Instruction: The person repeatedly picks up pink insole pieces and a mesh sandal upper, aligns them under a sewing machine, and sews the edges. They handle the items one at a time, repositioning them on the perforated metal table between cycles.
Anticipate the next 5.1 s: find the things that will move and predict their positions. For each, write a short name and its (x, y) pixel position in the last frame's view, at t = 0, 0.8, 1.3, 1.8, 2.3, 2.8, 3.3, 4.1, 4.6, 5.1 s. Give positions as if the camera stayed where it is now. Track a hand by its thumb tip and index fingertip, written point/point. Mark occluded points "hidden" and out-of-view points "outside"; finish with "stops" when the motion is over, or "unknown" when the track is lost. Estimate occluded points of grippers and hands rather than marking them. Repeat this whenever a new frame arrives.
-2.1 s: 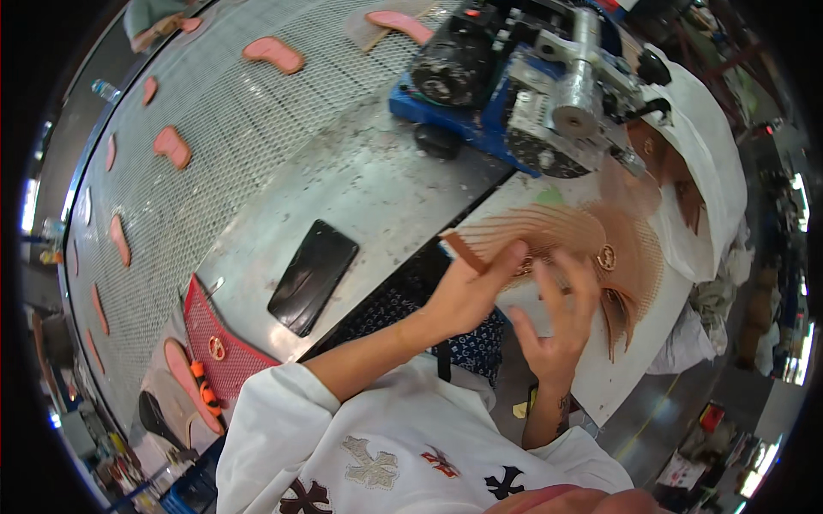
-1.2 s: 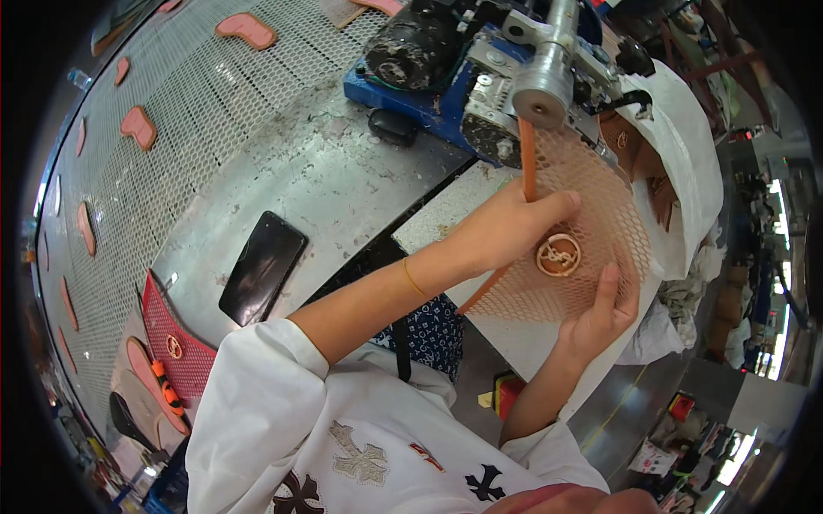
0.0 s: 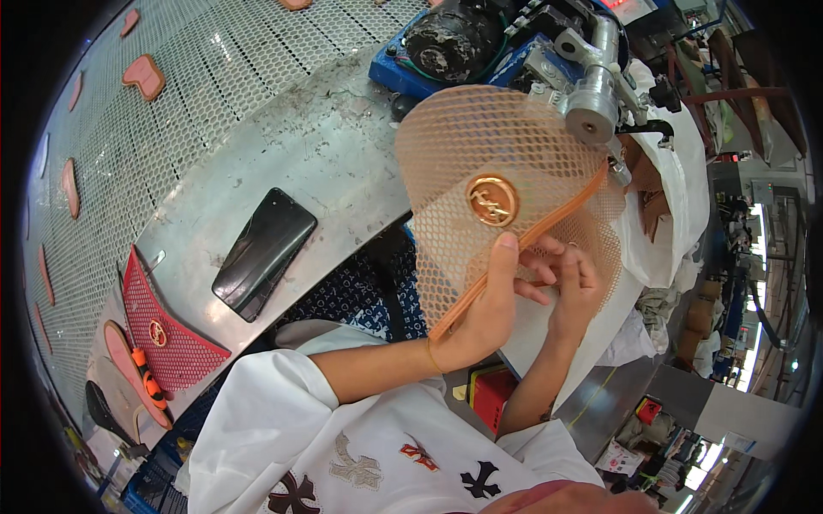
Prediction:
tan mesh sandal upper with gold emblem: (491, 186) (163, 28) (252, 34) (252, 34) (252, 34) (252, 34) (279, 11) outside stops
tan mesh sandal upper with gold emblem: (597, 244) (597, 244) (597, 244) (597, 244) (597, 244) (597, 244) (597, 244) (597, 244) (558, 251) (561, 254)
pink insole with brown edge: (294, 4) (294, 4) (294, 4) (294, 4) outside outside outside (294, 17) stops
left hand: (507, 231)/(550, 236) (194, 7)/outside (168, 126)/(176, 119) (160, 148)/(161, 138) (166, 150)/(166, 142) (167, 141)/(168, 136) (167, 136)/(168, 132) (167, 134)/(168, 130) (162, 125)/(165, 118) (366, 310)/(396, 224)
right hand: (566, 250)/(554, 246) (447, 232)/(438, 229) (435, 238)/(428, 232) (243, 25)/(246, 12) outside outside outside (268, 54)/(291, 21) (535, 282)/(541, 251) (543, 317)/(572, 289)

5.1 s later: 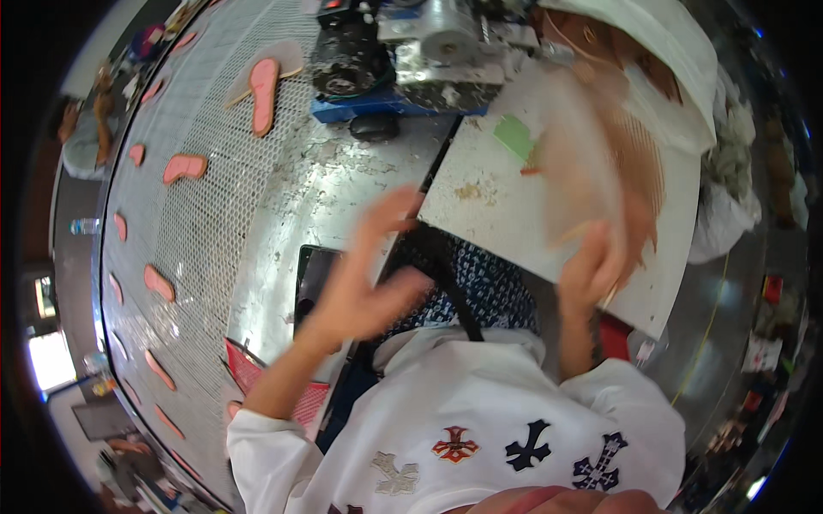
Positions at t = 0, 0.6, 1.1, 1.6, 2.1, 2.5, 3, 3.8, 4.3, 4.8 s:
tan mesh sandal upper with gold emblem: (581, 161) (597, 173) (597, 143) (502, 127) (504, 149) (437, 153) (143, 329) (215, 164) (216, 167) (224, 171)
left hand: (423, 281)/(413, 200) (575, 202)/(582, 206) (574, 160)/(591, 165) (451, 155)/(489, 146) (538, 208)/(563, 201) (470, 183)/(543, 177) (163, 277)/(142, 263) (207, 266)/(203, 240) (213, 261)/(207, 236) (222, 258)/(214, 235)
right hand: (580, 226)/(594, 186) (648, 210)/(646, 176) (645, 181)/(652, 145) (568, 129)/(563, 93) (601, 118)/(597, 115) (603, 150)/(591, 150) (478, 215)/(469, 212) (412, 259)/(400, 245) (209, 196)/(204, 172) (222, 184)/(208, 162)

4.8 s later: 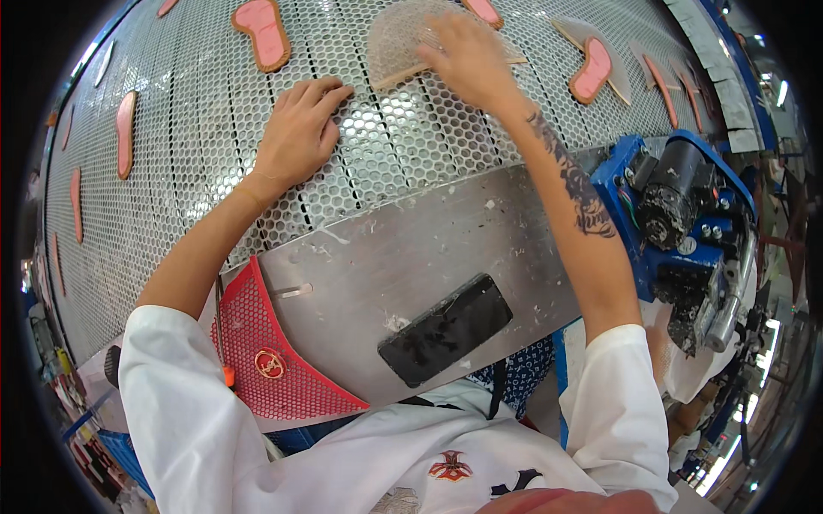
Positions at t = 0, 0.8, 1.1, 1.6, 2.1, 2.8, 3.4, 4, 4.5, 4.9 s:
tan mesh sandal upper with gold emblem: (418, 41) (454, 35) stops
pink insole with brown edge: (482, 10) outside (466, 56) (510, 85) stops
left hand: (325, 121)/(347, 88) (335, 120)/(354, 86) (339, 110)/(360, 77) (324, 102)/(345, 71) (343, 106)/(353, 80) (530, 204)/(534, 202) (516, 194)/(511, 192) stops
right hand: (417, 54)/(430, 17) outside (465, 90)/(501, 61) (606, 357)/(629, 337) (620, 361)/(636, 350) (682, 355)/(692, 351) (691, 330)/(698, 327) (691, 326)/(697, 326) (690, 325)/(695, 326) (697, 327)/(701, 327)

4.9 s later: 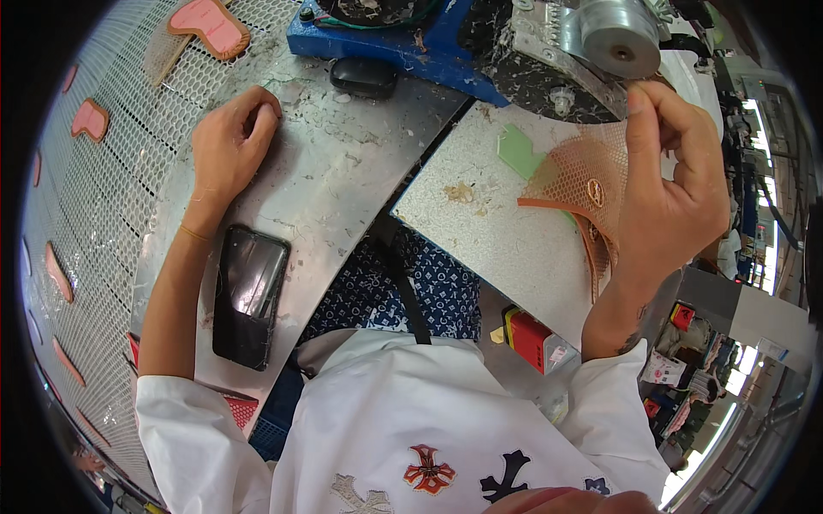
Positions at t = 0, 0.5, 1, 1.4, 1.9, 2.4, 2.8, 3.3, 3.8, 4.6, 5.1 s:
right hand: (629, 95)/(636, 89) (613, 91)/(625, 89) (624, 89)/(626, 89) (647, 95)/(650, 91) (607, 92)/(628, 89) (609, 90)/(619, 85) (604, 91)/(617, 85) (603, 93)/(622, 86) (605, 93)/(618, 86) (557, 197)/(571, 186) (484, 197)/(495, 173)

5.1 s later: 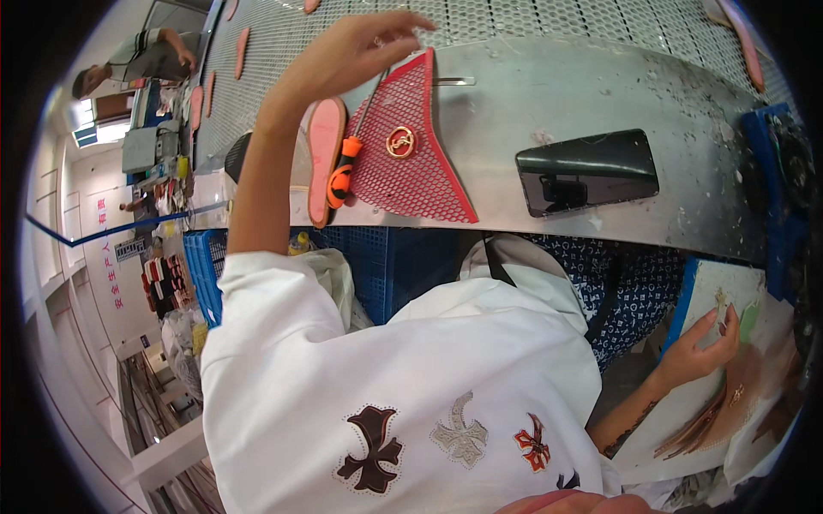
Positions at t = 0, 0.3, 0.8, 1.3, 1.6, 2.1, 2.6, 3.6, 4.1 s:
thin flat metal blade: (454, 81) (454, 81) (456, 85) (735, 220) (770, 345) (789, 384) hidden hidden hidden
left hand: (418, 44)/(429, 32) (423, 84)/(426, 58) (457, 82)/(449, 71) (742, 197)/(737, 184) (773, 353)/(775, 338) (749, 304)/(750, 309) (700, 170)/(697, 173) (700, 171)/(697, 175) (700, 168)/(692, 171)
right hand: (716, 310)/(732, 306) (715, 302)/(732, 295) (716, 303)/(733, 295) (698, 305)/(729, 282) (744, 362)/(755, 351) unknown

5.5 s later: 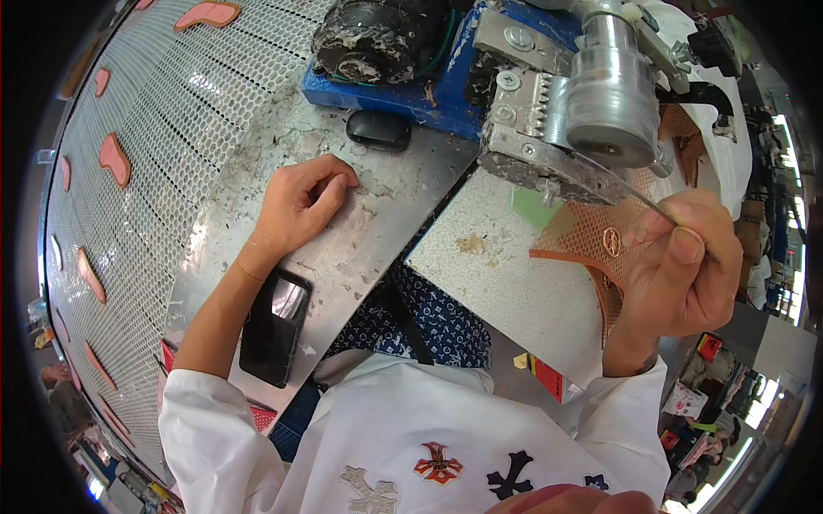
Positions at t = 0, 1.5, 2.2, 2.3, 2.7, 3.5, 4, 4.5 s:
tan mesh sandal upper with gold emblem: (607, 235) (607, 235) (607, 235) (607, 235) (584, 237) (451, 504) (634, 468) (650, 371)
thin flat metal blade: (628, 188) (616, 240) (685, 200) (658, 193) hidden hidden hidden hidden
left hand: (341, 180)/(345, 185) (454, 231)/(458, 188) (274, 211)/(289, 192) (255, 210)/(258, 201) (262, 231)/(258, 199) (510, 332)/(524, 292) (564, 318)/(569, 294) (592, 264)/(576, 288)
right hand: (674, 231)/(673, 204) (679, 275)/(659, 235) (685, 215)/(684, 203) (669, 211)/(667, 198) (591, 237)/(603, 201) (539, 355)/(576, 285) (618, 315)/(624, 281) (631, 324)/(643, 285)

